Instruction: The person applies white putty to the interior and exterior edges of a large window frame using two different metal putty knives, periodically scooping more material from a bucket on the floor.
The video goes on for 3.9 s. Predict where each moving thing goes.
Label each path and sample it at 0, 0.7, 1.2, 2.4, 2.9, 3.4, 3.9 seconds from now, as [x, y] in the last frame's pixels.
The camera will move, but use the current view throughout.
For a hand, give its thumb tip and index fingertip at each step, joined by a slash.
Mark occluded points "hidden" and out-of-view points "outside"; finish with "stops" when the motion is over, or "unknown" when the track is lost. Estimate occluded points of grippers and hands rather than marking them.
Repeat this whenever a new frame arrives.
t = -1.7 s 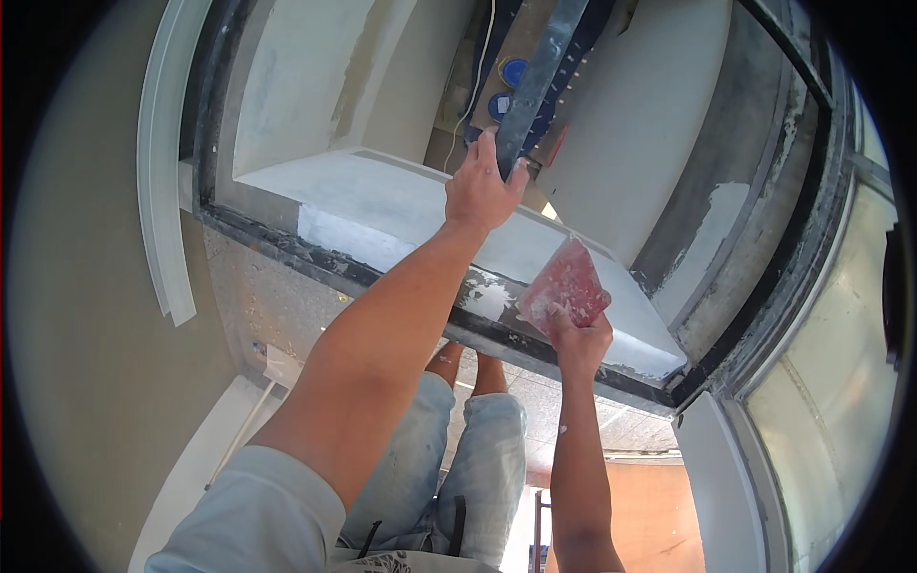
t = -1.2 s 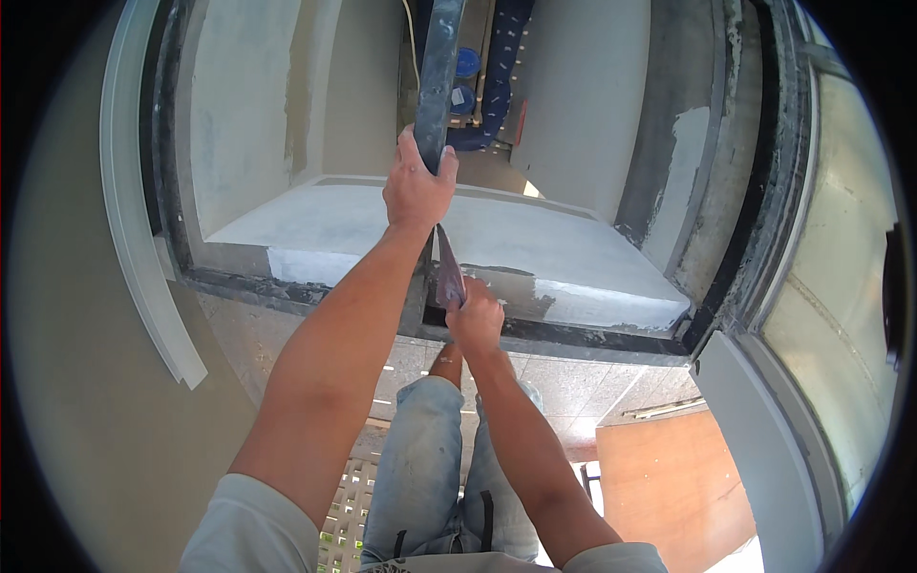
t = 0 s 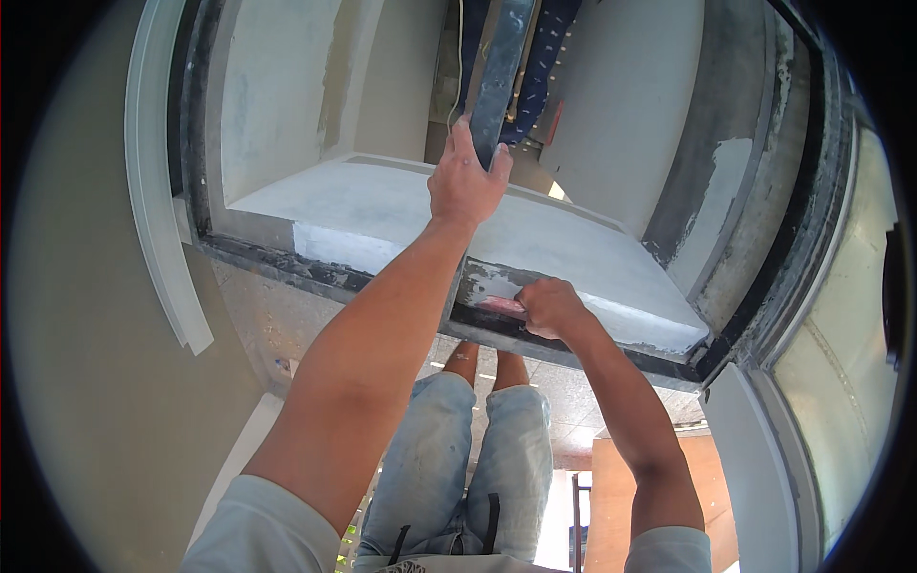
red putty scraper: [502, 304] [546, 284] [492, 282] [629, 272] [514, 300] [682, 338] [571, 289]
right hand: [535, 315]/[531, 310] [570, 304]/[566, 295] [521, 301]/[519, 292] [632, 293]/[637, 273] [538, 316]/[537, 309] [678, 353]/[682, 351] [581, 301]/[589, 294]

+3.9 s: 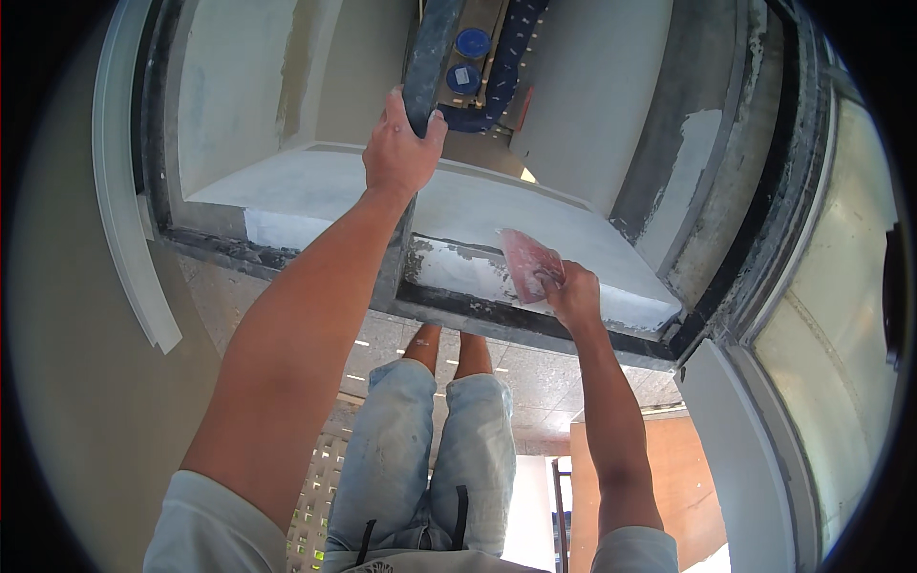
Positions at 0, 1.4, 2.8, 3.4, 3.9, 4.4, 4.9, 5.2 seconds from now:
red putty scraper: [530, 265] [511, 232] [481, 276] [593, 300] [453, 295] [587, 295] [506, 250] [445, 256]
right hand: [542, 278]/[550, 270] [512, 251]/[524, 239] [504, 296]/[502, 288] [607, 318]/[612, 316] [491, 314]/[489, 305] [602, 310]/[609, 307] [506, 280]/[518, 268] [460, 286]/[463, 270]

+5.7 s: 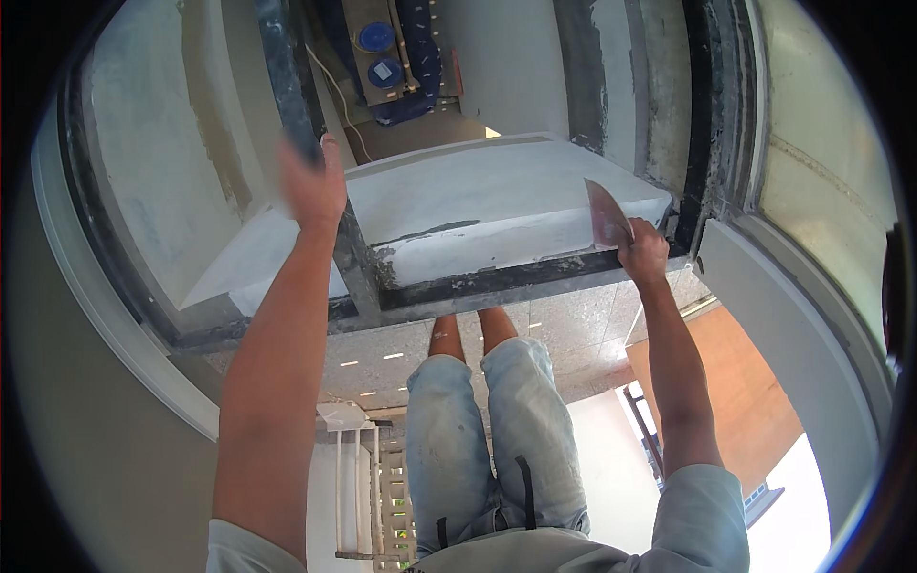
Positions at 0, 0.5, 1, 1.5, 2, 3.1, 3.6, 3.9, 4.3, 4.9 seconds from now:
red putty scraper: [609, 218] [502, 210] [588, 191] [443, 217] [447, 230] [613, 194] [416, 244] [540, 230] [676, 174] [670, 171]
right hand: [620, 234]/[623, 226] [513, 237]/[520, 222] [587, 214]/[591, 205] [464, 234]/[467, 225] [458, 255]/[464, 239] [609, 221]/[617, 208] [440, 265]/[443, 257] [560, 247]/[562, 239] [677, 199]/[679, 196] [675, 201]/[681, 186]

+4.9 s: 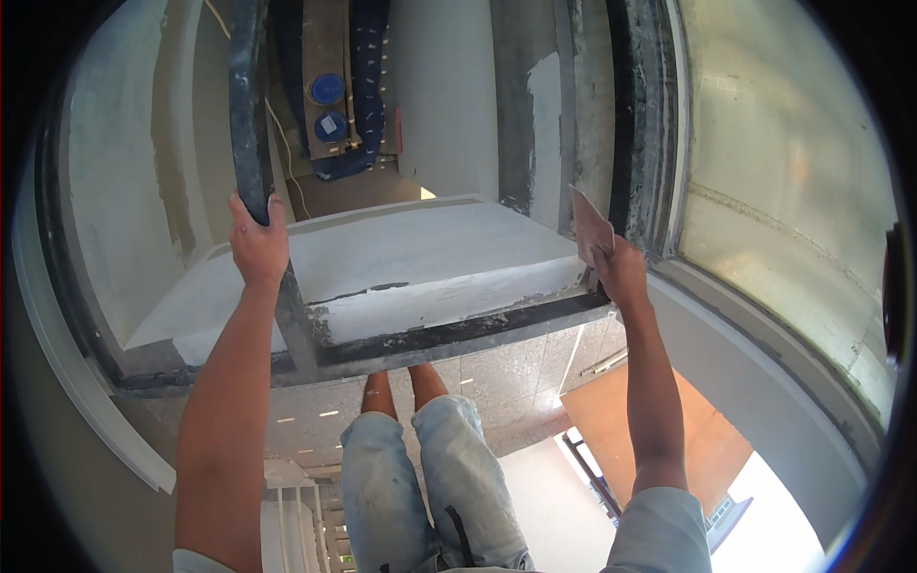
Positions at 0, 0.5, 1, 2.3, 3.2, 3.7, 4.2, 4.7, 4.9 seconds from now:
red putty scraper: [592, 228] [570, 170] [543, 190] [366, 214] [386, 195] [371, 270] [387, 316] [389, 274] [373, 280]
left hand: [274, 198]/[245, 192] [270, 202]/[243, 194] [274, 205]/[245, 196] [262, 214]/[236, 210] [282, 200]/[249, 193] stops
right hand: [597, 255]/[603, 241] [604, 188]/[599, 170] [549, 182]/[555, 193] [398, 228]/[396, 216] [410, 203]/[395, 193] [408, 273]/[400, 256] [415, 327]/[390, 301] [425, 261]/[392, 260] [407, 258]/[378, 270]

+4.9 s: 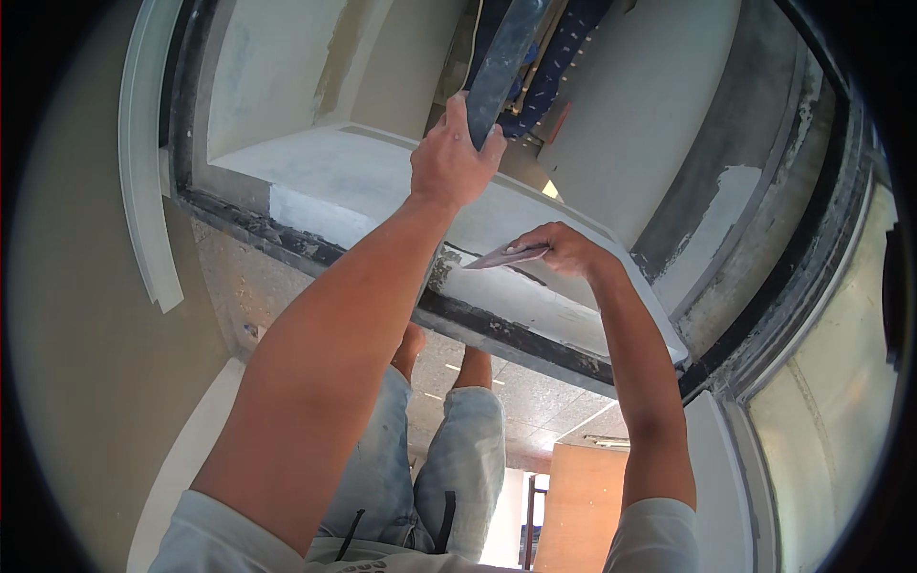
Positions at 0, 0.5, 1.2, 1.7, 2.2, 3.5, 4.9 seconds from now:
red putty scraper: [509, 256] [563, 270] [551, 270] [590, 290] [574, 301] [533, 282] [576, 213]
right hand: [551, 258]/[518, 251] [593, 277]/[565, 265] [596, 278]/[561, 258] [624, 281]/[591, 281] [616, 311]/[583, 293] [581, 300]/[554, 289] [571, 226]/[545, 234]

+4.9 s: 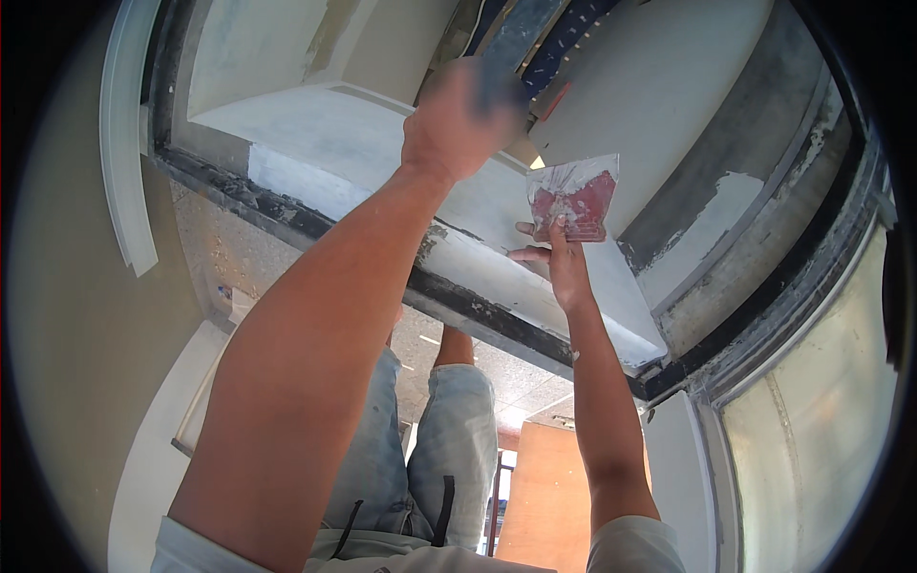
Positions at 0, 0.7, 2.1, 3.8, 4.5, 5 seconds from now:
red putty scraper: [573, 198] [620, 163] [510, 238] [569, 264] [572, 273] [521, 206]
right hand: [567, 212]/[538, 215] [621, 173]/[582, 137] [563, 237]/[525, 232] [612, 282]/[575, 261] [581, 275]/[579, 267] [548, 229]/[536, 214]

